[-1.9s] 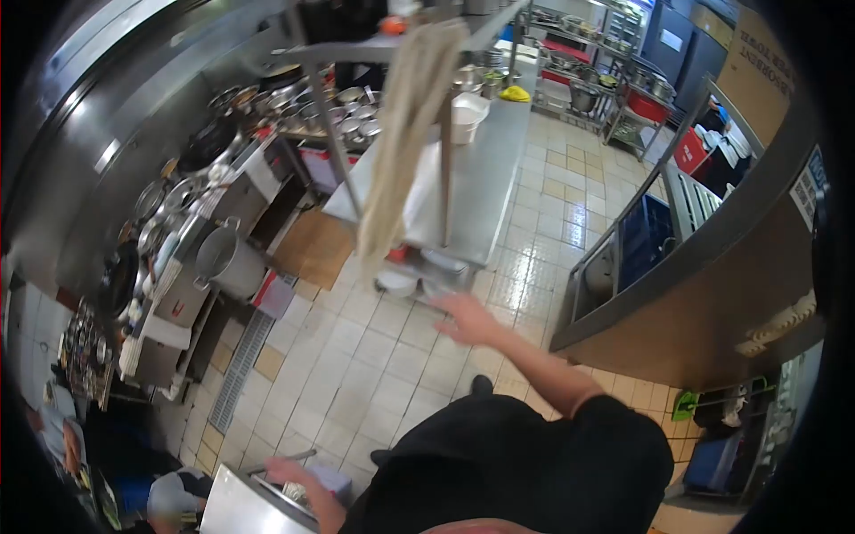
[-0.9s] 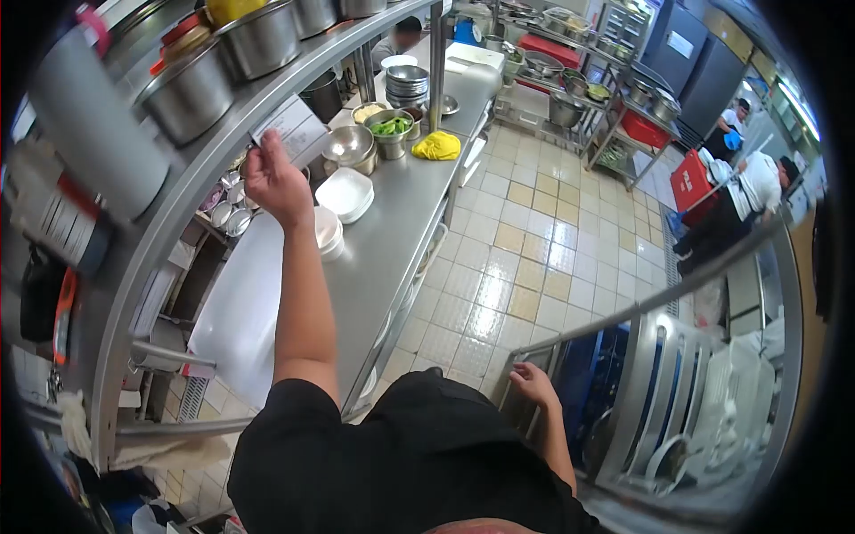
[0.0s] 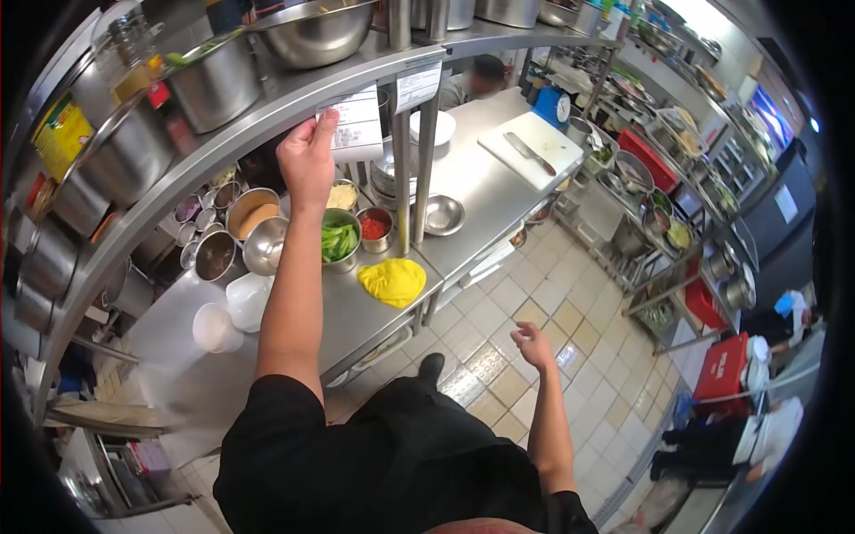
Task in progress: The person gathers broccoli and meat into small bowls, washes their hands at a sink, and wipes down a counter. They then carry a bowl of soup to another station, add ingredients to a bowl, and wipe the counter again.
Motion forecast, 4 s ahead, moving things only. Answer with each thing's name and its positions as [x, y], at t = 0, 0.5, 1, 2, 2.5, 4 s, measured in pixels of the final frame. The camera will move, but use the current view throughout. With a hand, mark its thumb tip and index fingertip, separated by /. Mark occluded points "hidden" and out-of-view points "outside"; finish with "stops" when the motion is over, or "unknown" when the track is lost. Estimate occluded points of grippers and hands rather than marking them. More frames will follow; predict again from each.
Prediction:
white paper order ticket: [351, 125] [381, 102] [381, 102] hidden hidden hidden
small shiny steel bowl: [397, 160] [397, 160] [401, 161] [562, 138] [613, 167] [605, 157]
left hand: [329, 113]/[336, 117] [320, 143]/[312, 122] [424, 174]/[412, 174] [573, 158]/[573, 152] [614, 181]/[611, 179] [607, 172]/[603, 168]
right hand: [516, 335]/[522, 326] [575, 359]/[574, 363] [606, 209]/[605, 213] [595, 151]/[601, 150] [589, 149]/[592, 144] [590, 163]/[584, 151]

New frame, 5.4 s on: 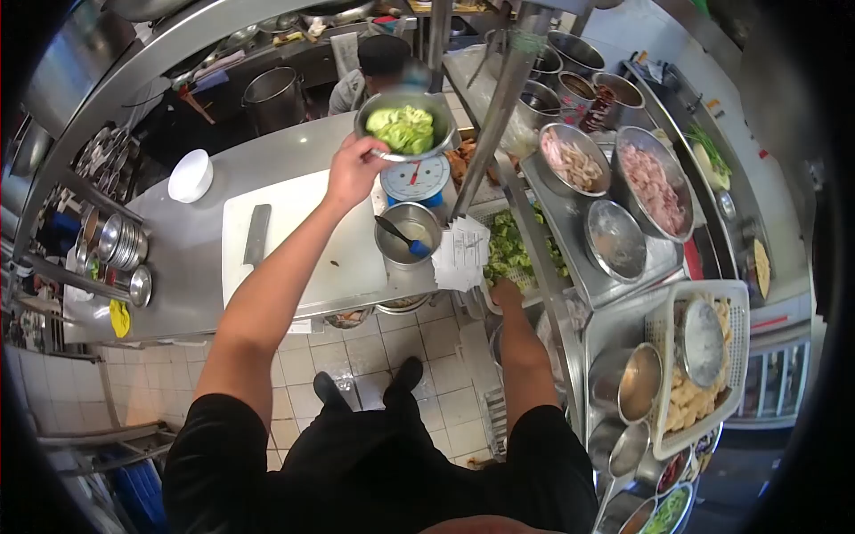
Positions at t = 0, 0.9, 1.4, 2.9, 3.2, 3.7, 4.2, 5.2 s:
small shiny steel bowl: [405, 125] [400, 121] [309, 152] stops
small steel bowl with white residue: hidden hidden hidden [94, 245] [99, 245] [81, 267] [156, 449] outside
portion of broccoli florets: [402, 129] [399, 123] [309, 154] stops
left hand: [390, 168]/[385, 155] [381, 151]/[380, 134] [356, 122]/[361, 141] [141, 210]/[136, 203] [106, 259]/[110, 257] [98, 264]/[88, 258] [329, 432]/[329, 428] outside
right hand: [495, 292]/[501, 283] [500, 294]/[510, 287] [474, 267]/[487, 255] [432, 399]/[441, 392] [387, 397]/[399, 391] [364, 417]/[375, 409] outside outside

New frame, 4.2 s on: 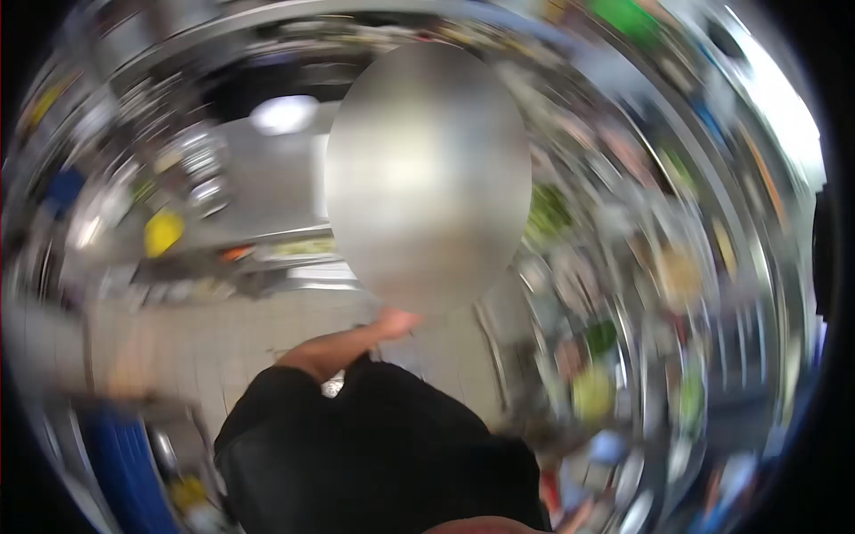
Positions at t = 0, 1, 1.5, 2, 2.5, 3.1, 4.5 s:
small steel bowl with white residue: [262, 291] outside [583, 525] [623, 499] [621, 496] [595, 451] [486, 107]
handful of red beef slices: hidden [619, 480] [621, 479] [617, 495] [614, 493] [589, 456] hidden
left hand: [415, 318]/[413, 317] [609, 481]/[620, 484] [625, 477]/[628, 476] [624, 490]/[629, 495] [652, 491]/[653, 489] [598, 449]/[601, 449] [317, 309]/[317, 313]
right hand: [575, 451]/[575, 448] outside outside [610, 510]/[608, 512] [606, 509]/[606, 511] [590, 465]/[591, 464] [511, 112]/[504, 114]

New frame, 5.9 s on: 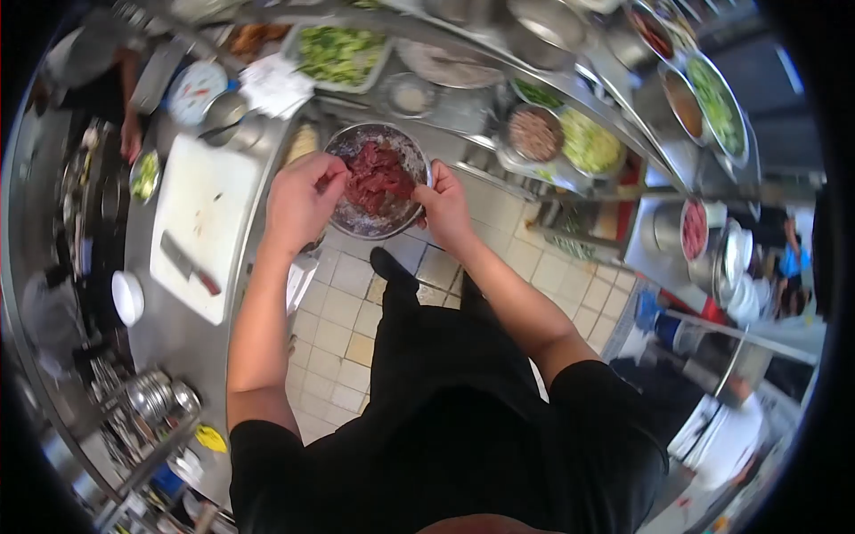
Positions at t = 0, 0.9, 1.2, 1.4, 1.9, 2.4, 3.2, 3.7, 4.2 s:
small steel bowl with white residue: [375, 180] [648, 269] [664, 272] [668, 271] [603, 260] [438, 251] [353, 211] [238, 239] [181, 243]
handful of red beef slices: [377, 176] [654, 274] [665, 276] [669, 271] [599, 261] [433, 252] [353, 213] [252, 234] [188, 241]
left hand: [351, 181]/[350, 172] [655, 274]/[660, 268] [659, 272]/[662, 267] [691, 260]/[693, 260] [571, 244]/[573, 239] [256, 240]/[256, 240] [317, 215]/[312, 209] [250, 240]/[240, 224] [180, 221]/[175, 208]
right hand: [412, 193]/[427, 189] [651, 287]/[654, 296] [664, 291]/[666, 299] [669, 289]/[670, 297] [620, 282]/[621, 265] [466, 254]/[462, 241] [379, 207]/[386, 202] [260, 222]/[262, 215] [203, 154]/[206, 131]

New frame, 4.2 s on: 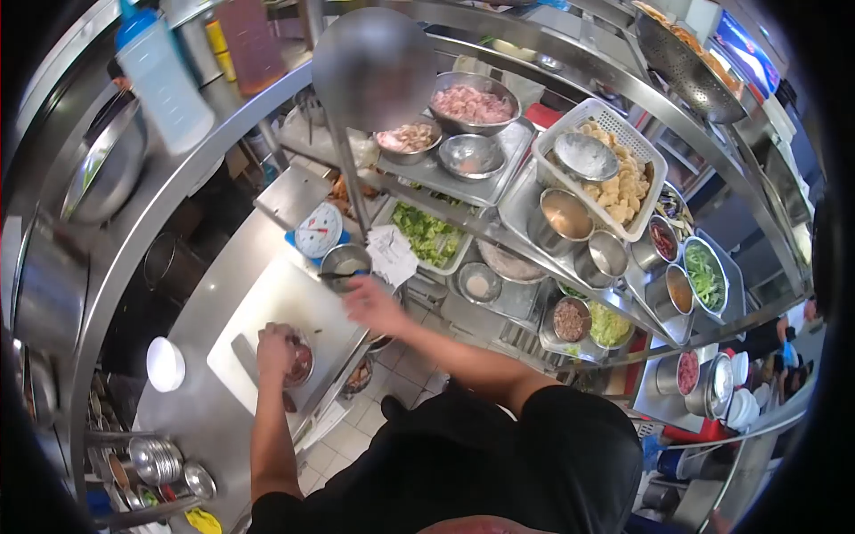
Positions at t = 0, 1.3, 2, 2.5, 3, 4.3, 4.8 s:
shallow starch-smeared steel bowl: [472, 156] [477, 154] [477, 154] [483, 152] [467, 175] [289, 198] [289, 200]
handful of pink chicken pieces: hidden hidden [475, 153] [480, 154] [473, 177] [289, 203] [292, 204]
left hand: [294, 342]/[292, 329] [462, 56]/[456, 53] [452, 105]/[449, 97] [465, 79]/[458, 71] [471, 149]/[473, 147] [272, 156]/[274, 164] [272, 153]/[276, 159]
right hand: [356, 303]/[358, 284] [490, 171]/[498, 175] [492, 168]/[501, 173] [496, 169]/[499, 168] [490, 187]/[491, 185] [312, 199]/[317, 200] [316, 199]/[318, 199]

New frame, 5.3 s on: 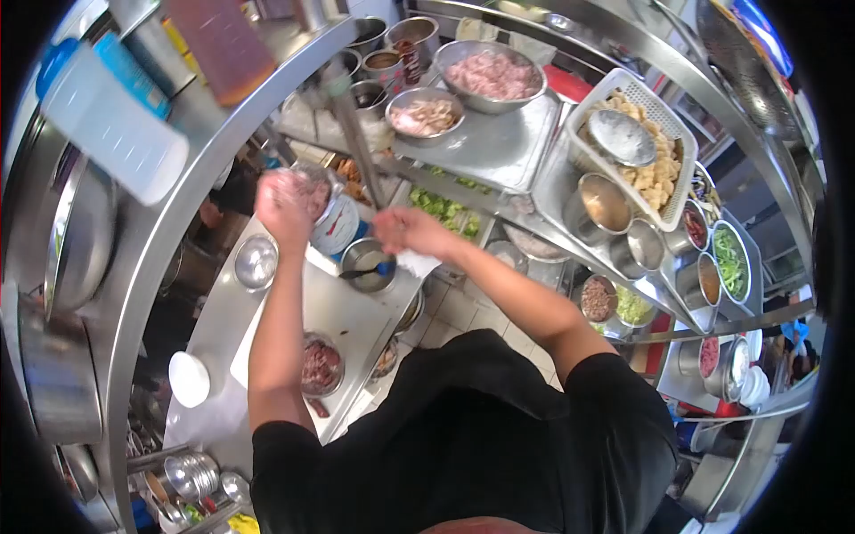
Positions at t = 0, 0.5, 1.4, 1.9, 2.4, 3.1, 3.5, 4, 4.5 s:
small clump of pink chicken pieces: hidden [479, 78] [416, 132] [298, 181] [280, 175] [256, 180] [266, 189] [244, 194] [240, 224]
left hand: [292, 173]/[297, 176] [479, 79]/[476, 72] [425, 110]/[419, 87] [293, 185]/[300, 168] [277, 169]/[278, 163] [243, 161]/[239, 152] [261, 181]/[265, 169] [245, 192]/[245, 180] [241, 215]/[240, 205]
right hand: [385, 234]/[378, 224] [555, 308]/[550, 299] [546, 336]/[545, 328] [557, 372]/[553, 369] [558, 358]/[549, 358] [551, 335]/[543, 336] [526, 323]/[525, 314] [393, 251]/[384, 230] [343, 217]/[346, 197]

